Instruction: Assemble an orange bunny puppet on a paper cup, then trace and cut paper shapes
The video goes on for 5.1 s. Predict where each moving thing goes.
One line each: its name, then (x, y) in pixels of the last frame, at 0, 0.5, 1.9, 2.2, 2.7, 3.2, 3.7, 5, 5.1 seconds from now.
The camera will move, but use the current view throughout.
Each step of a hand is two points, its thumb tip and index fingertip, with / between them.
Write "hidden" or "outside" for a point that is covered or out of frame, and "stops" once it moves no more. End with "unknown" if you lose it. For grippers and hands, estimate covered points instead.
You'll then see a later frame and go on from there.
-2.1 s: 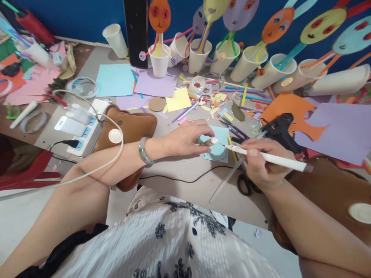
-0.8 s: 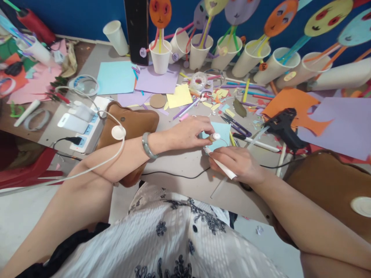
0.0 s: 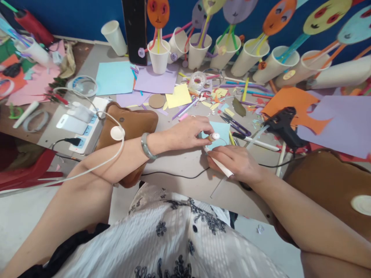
white marker pen: (220, 164) (222, 165) (228, 161) (231, 160) (247, 125) (208, 111) (204, 112) (214, 112) (215, 112)
right hand: (209, 156)/(208, 157) (210, 156)/(210, 159) (215, 153)/(215, 157) (218, 151)/(217, 155) (220, 131)/(228, 130) (196, 123)/(205, 124) (194, 129)/(202, 127) (200, 123)/(207, 122) (200, 123)/(208, 123)

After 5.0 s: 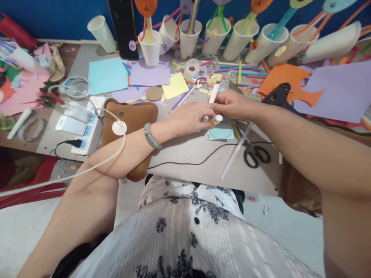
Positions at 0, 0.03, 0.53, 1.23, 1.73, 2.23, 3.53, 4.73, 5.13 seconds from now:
white marker pen: (213, 97) (214, 97) (229, 103) (242, 118) (242, 123) hidden hidden (248, 138) (245, 139)
yellow glue stick with white end: (217, 120) (217, 120) (217, 120) (216, 120) (215, 120) (216, 120) (216, 120) (208, 111) (208, 112)
left hand: (212, 124)/(213, 124) (213, 124)/(213, 124) (214, 124)/(214, 123) (213, 124)/(212, 122) (213, 123)/(212, 122) (213, 124)/(212, 122) (212, 125)/(212, 123) (210, 113)/(205, 113) (209, 114)/(204, 116)
right hand: (200, 109)/(207, 108) (200, 110)/(208, 109) (208, 113)/(214, 117) (217, 125)/(227, 124) (218, 128)/(227, 128) unknown

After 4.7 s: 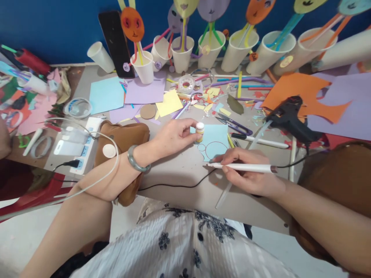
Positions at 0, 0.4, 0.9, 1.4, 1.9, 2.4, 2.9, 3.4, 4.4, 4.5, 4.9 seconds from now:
white marker pen: (242, 167) (240, 165) (239, 165) (238, 165) (239, 164) (238, 164) (238, 164) (237, 165) (235, 163) stops
yellow glue stick with white end: (199, 132) (200, 133) (199, 134) (200, 134) (202, 136) (203, 138) (205, 137) (204, 137) stops
left hand: (202, 135)/(197, 134) (200, 136)/(197, 136) (200, 137)/(197, 138) (201, 138)/(197, 139) (201, 139)/(200, 140) (201, 140)/(201, 142) (201, 140)/(200, 142) stops

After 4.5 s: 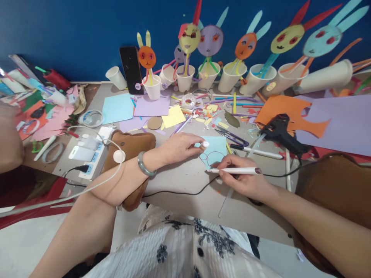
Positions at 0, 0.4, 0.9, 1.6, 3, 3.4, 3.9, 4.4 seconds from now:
white marker pen: (235, 171) (234, 171) (234, 170) (234, 167) (217, 170) (217, 171) (226, 166) (220, 127)
right hand: (219, 169)/(222, 173) (218, 169)/(221, 173) (216, 169)/(220, 172) (216, 166)/(220, 170) (211, 165)/(202, 163) (211, 165)/(203, 164) (213, 161)/(212, 162) (201, 130)/(210, 135)

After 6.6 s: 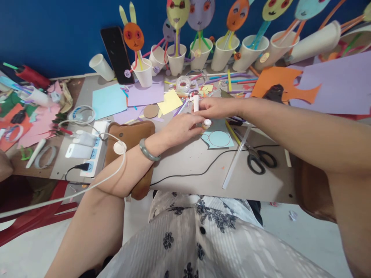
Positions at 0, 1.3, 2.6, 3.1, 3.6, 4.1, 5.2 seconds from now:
white marker pen: (196, 105) (206, 104) (224, 114) (234, 110) (254, 107) (252, 120) (244, 117)
yellow glue stick with white end: (206, 124) (206, 124) (206, 124) (205, 124) (195, 105) (197, 114) (197, 117)
left hand: (202, 128)/(205, 128) (204, 127)/(204, 127) (202, 128)/(203, 129) (202, 128)/(202, 130) (201, 108)/(195, 109) (202, 115)/(192, 114) (197, 122)/(198, 117)
right hand: (189, 122)/(195, 121) (194, 117)/(204, 122) (204, 125)/(213, 127) (214, 114)/(224, 120) (233, 108)/(238, 113) (230, 119)/(227, 120) (226, 125)/(224, 120)

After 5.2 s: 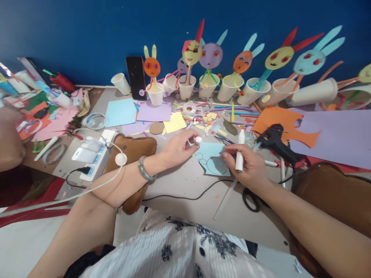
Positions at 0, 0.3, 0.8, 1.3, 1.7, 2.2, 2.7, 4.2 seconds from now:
white marker pen: (240, 151) (239, 151) (233, 154) (233, 153) (245, 142) (228, 133) (220, 130) hidden
yellow glue stick with white end: (197, 141) (196, 139) (192, 136) (192, 138) (195, 139) (198, 143) (208, 162) (205, 168)
left hand: (196, 146)/(198, 142) (189, 141)/(194, 136) (188, 139)/(191, 134) (195, 139)/(191, 137) (197, 134)/(187, 138) (199, 138)/(191, 140) (209, 164)/(204, 159) (208, 170)/(204, 165)
right hand: (223, 154)/(222, 149) (222, 155)/(220, 150) (219, 158)/(214, 157) (219, 157)/(215, 154) (227, 148)/(226, 140) (218, 148)/(214, 139) (214, 147)/(210, 139) unknown

